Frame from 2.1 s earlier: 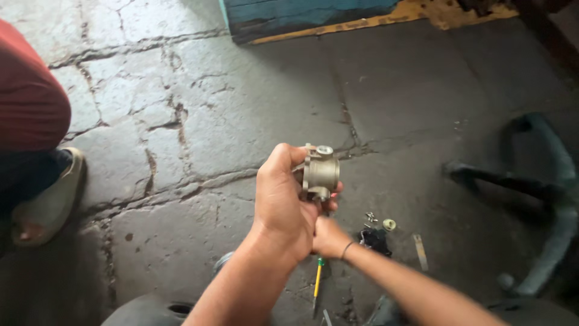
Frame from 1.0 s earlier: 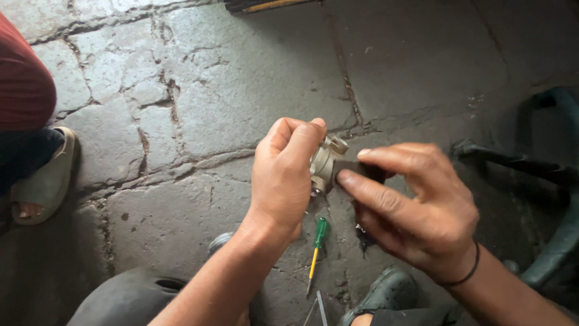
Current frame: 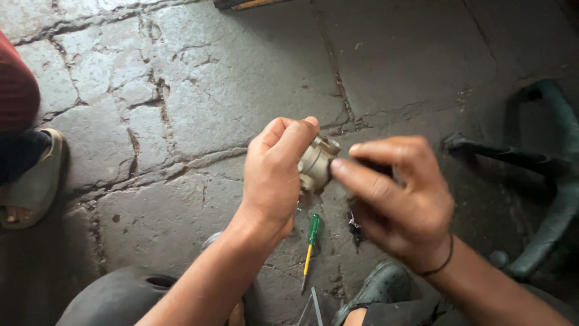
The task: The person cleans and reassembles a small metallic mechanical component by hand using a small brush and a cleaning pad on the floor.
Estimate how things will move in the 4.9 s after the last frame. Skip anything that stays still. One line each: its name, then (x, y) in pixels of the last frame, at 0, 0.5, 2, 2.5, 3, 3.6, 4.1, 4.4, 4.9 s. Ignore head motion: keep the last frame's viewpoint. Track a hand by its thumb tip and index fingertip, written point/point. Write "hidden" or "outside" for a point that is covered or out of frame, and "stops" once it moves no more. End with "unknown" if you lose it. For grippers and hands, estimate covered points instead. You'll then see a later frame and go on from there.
dark folded abrasive pad: (371, 168) (363, 186) (358, 181) (375, 163) (373, 172) (374, 169) (357, 195) (377, 163) (383, 147)
left hand: (307, 119)/(311, 139) (308, 117)/(313, 136) (308, 113)/(312, 134) (312, 120)/(313, 139) (311, 118)/(310, 138) (317, 121)/(314, 138) (319, 119)/(315, 137) (313, 119)/(309, 141) (294, 116)/(300, 134)
right hand: (354, 188)/(338, 165) (325, 199)/(320, 187) (322, 201)/(320, 194) (353, 188)/(345, 171) (336, 191)/(340, 183) (338, 185)/(331, 167) (330, 209)/(318, 194) (353, 177)/(342, 164) (389, 133)/(377, 139)

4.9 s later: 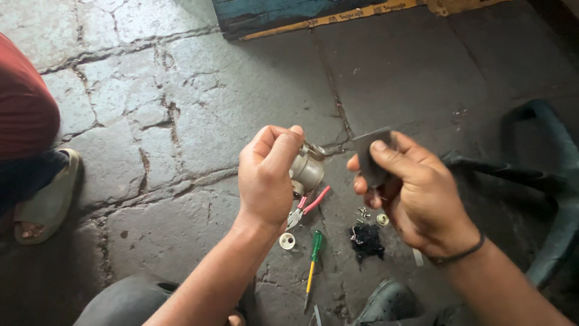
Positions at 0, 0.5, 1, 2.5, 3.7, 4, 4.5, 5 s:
cylindrical metal housing: (307, 168) (304, 167) (310, 163) (327, 189) (318, 182) (320, 185) (327, 193) (331, 206)
dark folded abrasive pad: (374, 157) (365, 166) (374, 161) (370, 156) (373, 148) (373, 151) (371, 158) (366, 172)
left hand: (292, 129)/(297, 146) (290, 128)/(299, 144) (296, 125)/(319, 148) (315, 140)/(338, 175) (305, 132)/(331, 173) (304, 127)/(332, 174) (308, 125)/(334, 179) (319, 127)/(332, 186)
right hand: (378, 144)/(368, 150) (373, 143)/(353, 152) (356, 162)/(358, 149) (345, 169)/(339, 157) (351, 171)/(342, 159) (351, 172)/(342, 159) (347, 178)/(341, 170) (343, 196)/(336, 185)

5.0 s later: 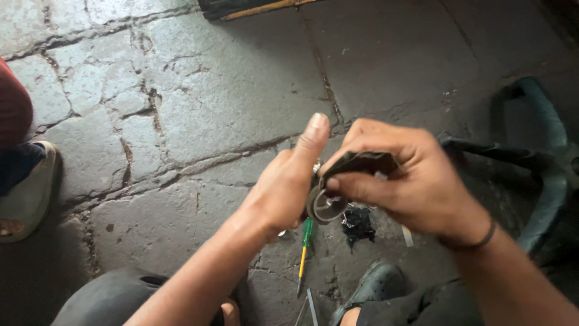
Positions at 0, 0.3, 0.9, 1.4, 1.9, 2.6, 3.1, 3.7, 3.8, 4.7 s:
cylindrical metal housing: (326, 199) (325, 194) (311, 170) (309, 166) (298, 157) (315, 172) (320, 180) (320, 182) (325, 188) (325, 195)
dark folded abrasive pad: (362, 164) (370, 155) (378, 146) (371, 159) (364, 160) (375, 145) (369, 142) (370, 148) (360, 171) (352, 180)
left hand: (312, 116)/(327, 178) (309, 118)/(328, 184) (287, 102)/(327, 157) (285, 112)/(319, 153) (279, 114)/(314, 140) (291, 130)/(325, 148) (296, 127)/(323, 157) (291, 107)/(324, 166) (298, 110)/(325, 174) (303, 108)/(326, 162)
right hand: (338, 190)/(331, 178) (345, 180)/(338, 169) (351, 158)/(355, 154) (340, 165)/(345, 163) (334, 169)/(337, 165) (343, 153)/(349, 152) (344, 165)/(336, 153) (344, 160)/(342, 149) (336, 172)/(331, 164) (363, 176)/(334, 166)

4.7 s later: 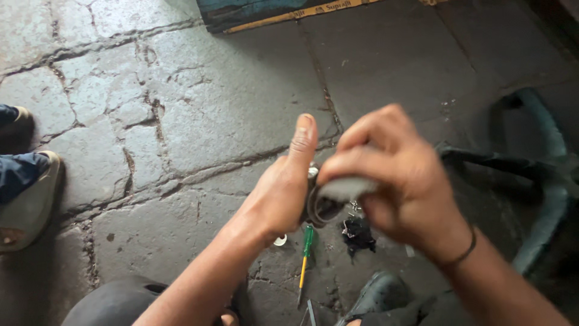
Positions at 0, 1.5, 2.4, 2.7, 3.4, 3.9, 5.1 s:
cylindrical metal housing: (322, 204) (313, 172) (318, 183) (319, 188) (319, 194) (321, 196) (308, 177)
dark folded abrasive pad: (347, 188) (374, 142) (369, 147) (357, 171) (348, 178) (349, 185) (362, 163)
left hand: (299, 119)/(323, 170) (294, 129)/(333, 156) (309, 128)/(341, 175) (313, 129)/(340, 178) (321, 139)/(342, 184) (319, 137)/(336, 183) (298, 131)/(328, 168)
right hand: (358, 184)/(329, 176) (346, 162)/(344, 153) (344, 158)/(343, 147) (352, 169)/(335, 157) (344, 166)/(326, 162) (349, 178)/(328, 167) (338, 172)/(334, 166)

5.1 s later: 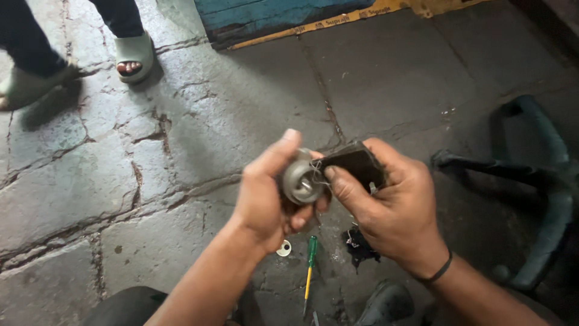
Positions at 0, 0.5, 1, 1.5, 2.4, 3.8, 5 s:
cylindrical metal housing: (303, 180) (292, 180) (304, 188) (301, 187) (306, 193) (299, 175) (293, 165)
left hand: (293, 135)/(323, 171) (272, 131)/(317, 165) (291, 136)/(327, 174) (293, 137)/(323, 175) (310, 143)/(331, 186) (279, 133)/(317, 167) (274, 128)/(312, 156)
right hand: (331, 174)/(327, 168) (343, 175)/(343, 169) (329, 180)/(323, 167) (331, 179)/(329, 168) (331, 184)/(324, 168) (331, 168)/(332, 167) (324, 167)/(328, 171)

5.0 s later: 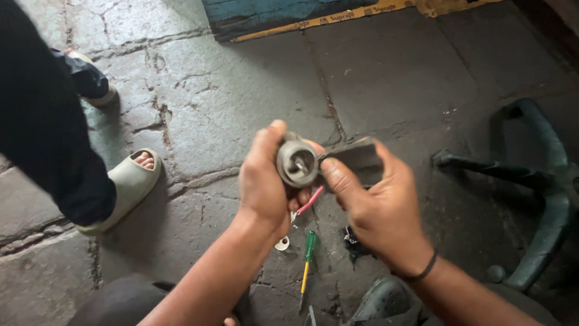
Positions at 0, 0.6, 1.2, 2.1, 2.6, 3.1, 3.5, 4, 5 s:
cylindrical metal housing: (297, 162) (294, 154) (288, 150) (300, 150) (317, 155) (303, 149) (315, 157) (310, 155) (308, 164)
dark folded abrasive pad: (355, 163) (350, 165) (384, 153) (345, 179) (360, 162) (353, 172) (350, 163) (348, 163) hidden
left hand: (278, 124)/(315, 154) (271, 120)/(311, 149) (263, 116)/(311, 141) (274, 130)/(294, 138) (285, 135)/(304, 143) (269, 123)/(302, 130) (297, 125)/(314, 143) (288, 120)/(296, 148) (301, 133)/(314, 151)
right hand: (327, 164)/(331, 168) (326, 165)/(329, 168) (356, 155)/(362, 147) (321, 177)/(326, 170) (331, 163)/(339, 162) (332, 171)/(336, 170) (330, 169)/(339, 157) (323, 167)/(336, 163) (337, 192)/(320, 175)

